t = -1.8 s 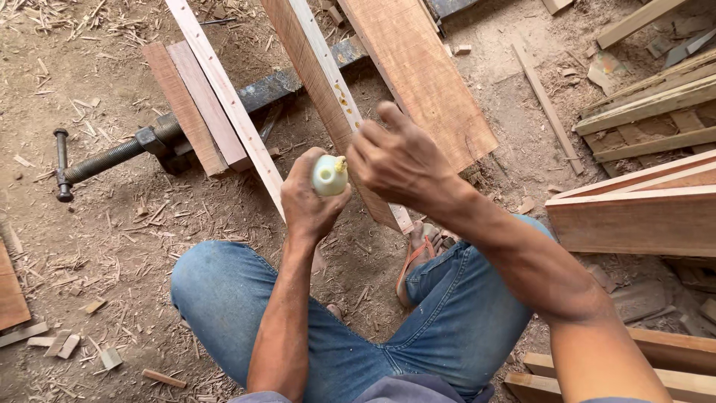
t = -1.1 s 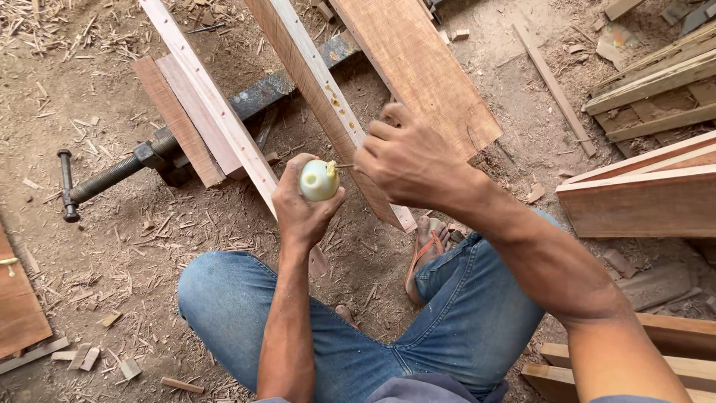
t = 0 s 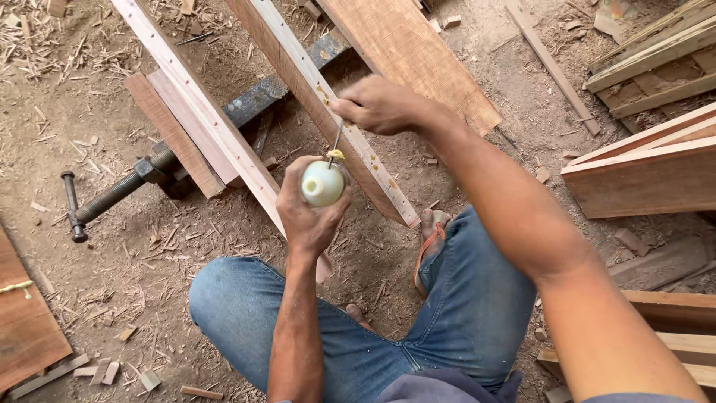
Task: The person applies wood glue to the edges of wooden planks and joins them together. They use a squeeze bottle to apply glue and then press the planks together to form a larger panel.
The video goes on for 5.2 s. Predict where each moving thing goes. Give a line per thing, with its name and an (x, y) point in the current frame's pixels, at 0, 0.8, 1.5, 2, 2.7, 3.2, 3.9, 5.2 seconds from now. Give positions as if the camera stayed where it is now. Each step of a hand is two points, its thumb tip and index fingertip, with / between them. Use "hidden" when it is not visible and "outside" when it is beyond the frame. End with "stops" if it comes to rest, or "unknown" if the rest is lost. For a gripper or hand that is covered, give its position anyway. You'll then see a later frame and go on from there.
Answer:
glue squeeze bottle with blue label: (322, 185) (301, 177) (311, 213) (419, 190) (429, 195) (410, 150) (349, 55) outside
metal nail with yellow plug: (337, 142) (430, 116) (430, 80) stops
left hand: (351, 185)/(320, 160) (328, 180)/(290, 154) (323, 246)/(324, 184) (212, 187)/(204, 159) (226, 218)/(166, 228) (239, 222)/(168, 230) (248, 230)/(176, 234) (250, 234)/(184, 241)
right hand: (331, 105)/(357, 123) (435, 106)/(447, 117) (338, 192)/(308, 186) (406, 212)/(409, 172) (422, 221)/(440, 180) (404, 179)/(422, 135) (347, 88)/(359, 36) outside

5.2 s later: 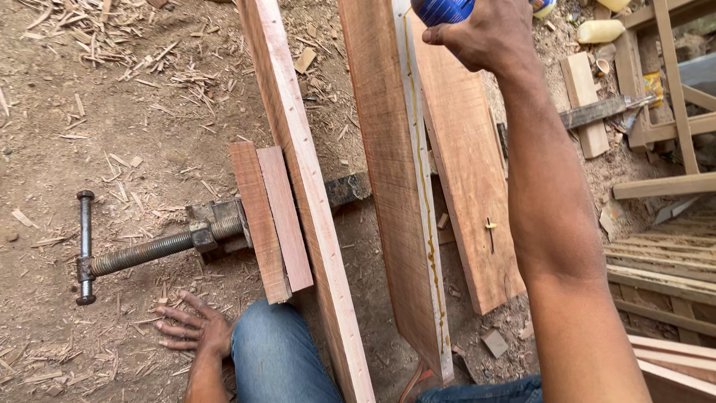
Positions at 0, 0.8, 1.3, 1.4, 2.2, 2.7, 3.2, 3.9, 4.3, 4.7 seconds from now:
glue squeeze bottle with blue label: (441, 9) (441, 12) (440, 13) (443, 23) (454, 140) (459, 188) (464, 242) (474, 321) (474, 357) (477, 385)
right hand: (418, 36)/outside (405, 1)/outside (422, 42)/outside (424, 59)/(461, 5) (436, 171)/(468, 134) (444, 218)/(476, 182) (450, 268)/(478, 234) (459, 344)/(486, 309) (461, 380)/(485, 347) outside/(489, 374)

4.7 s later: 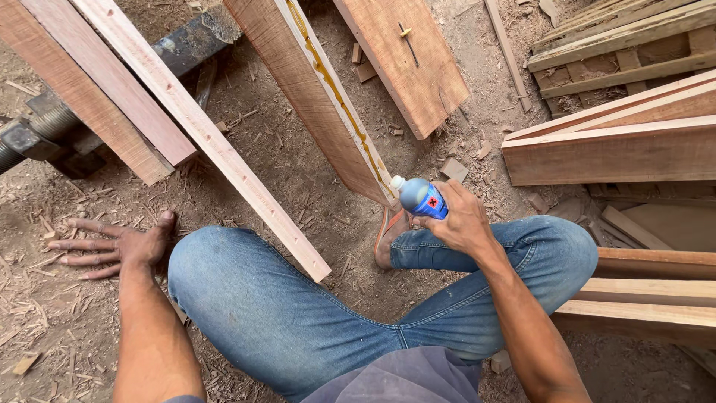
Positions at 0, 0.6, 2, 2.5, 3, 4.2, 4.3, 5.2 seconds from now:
glue squeeze bottle with blue label: (422, 198) (416, 175) outside hidden hidden outside outside hidden
left hand: (180, 208)/(63, 223) (180, 207)/(65, 223) (186, 210)/(67, 222) (187, 215)/(74, 225) (190, 219)/(78, 227) (197, 224)/(109, 228) (199, 225)/(113, 230) (192, 213)/(76, 220)
right hand: (414, 223)/(430, 183) (405, 202)/(425, 162) outside unknown

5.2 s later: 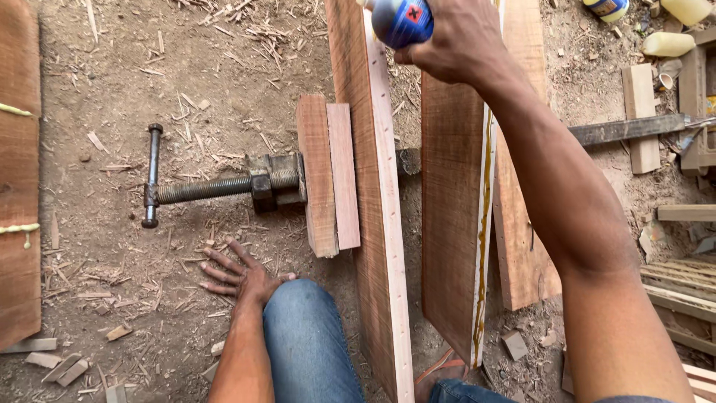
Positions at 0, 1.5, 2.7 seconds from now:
glue squeeze bottle with blue label: hidden (444, 370) (437, 243)

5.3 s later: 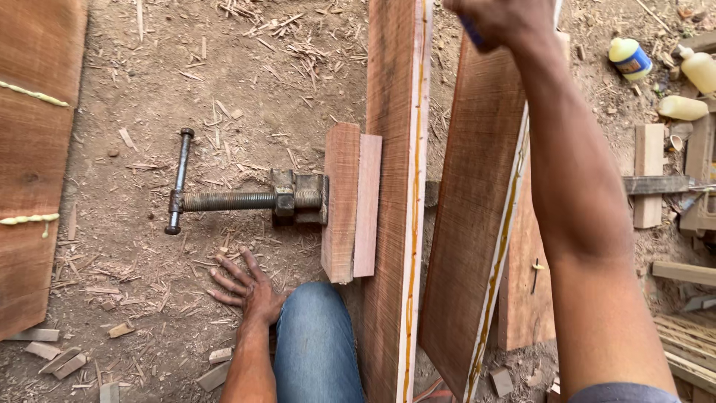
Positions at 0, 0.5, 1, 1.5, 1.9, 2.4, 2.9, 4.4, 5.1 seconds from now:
glue squeeze bottle with blue label: (474, 27) (469, 201) outside outside outside outside outside outside outside
metal nail with yellow plug: (535, 275) (535, 275) (535, 275) (535, 275) (535, 275) (545, 272) (528, 286) outside outside
left hand: (300, 287)/(238, 244) (303, 286)/(235, 240) (304, 283)/(245, 241) outside outside outside outside/(508, 396) outside outside
right hand: (436, 9)/outside (444, 221)/(466, 182) outside/(568, 395) outside/(686, 393) outside/(608, 372) (557, 285)/(555, 279) (541, 294)/(534, 295) outside outside

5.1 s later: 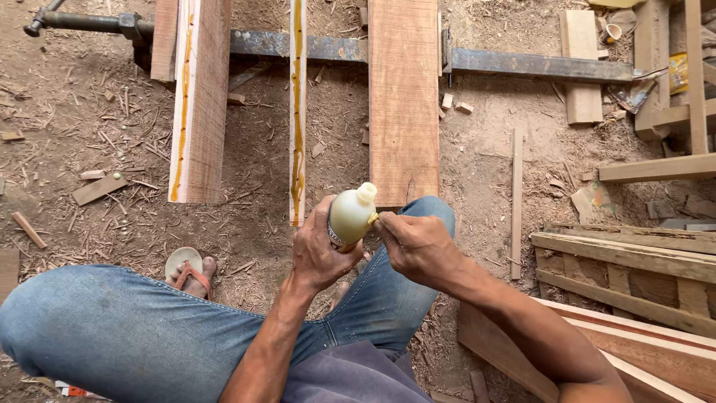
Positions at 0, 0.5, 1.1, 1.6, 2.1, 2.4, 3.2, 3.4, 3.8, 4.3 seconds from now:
glue squeeze bottle with blue label: (350, 219) (363, 205) (529, 192) (503, 190) (508, 184) stops
metal nail with yellow plug: (376, 218) (385, 205) (541, 202) (528, 204) (513, 205) (505, 206) hidden hidden hidden hidden
left hand: (360, 237)/(334, 193) (385, 235)/(356, 190) (347, 267)/(331, 233) (289, 269)/(279, 266) (273, 196)/(273, 185) (279, 167)/(279, 161) (267, 188)/(270, 185) (267, 203)/(268, 201) (271, 192)/(273, 193) (272, 190)/(274, 191)
right hand: (382, 229)/(381, 225) (396, 247)/(412, 210) (492, 191)/(519, 191) (479, 181)/(503, 191) (450, 246)/(470, 245) (491, 219)/(492, 218) (443, 11)/(445, 9) (431, 13)/(439, 11) (442, 25)/(438, 39) (444, 26)/(440, 40)

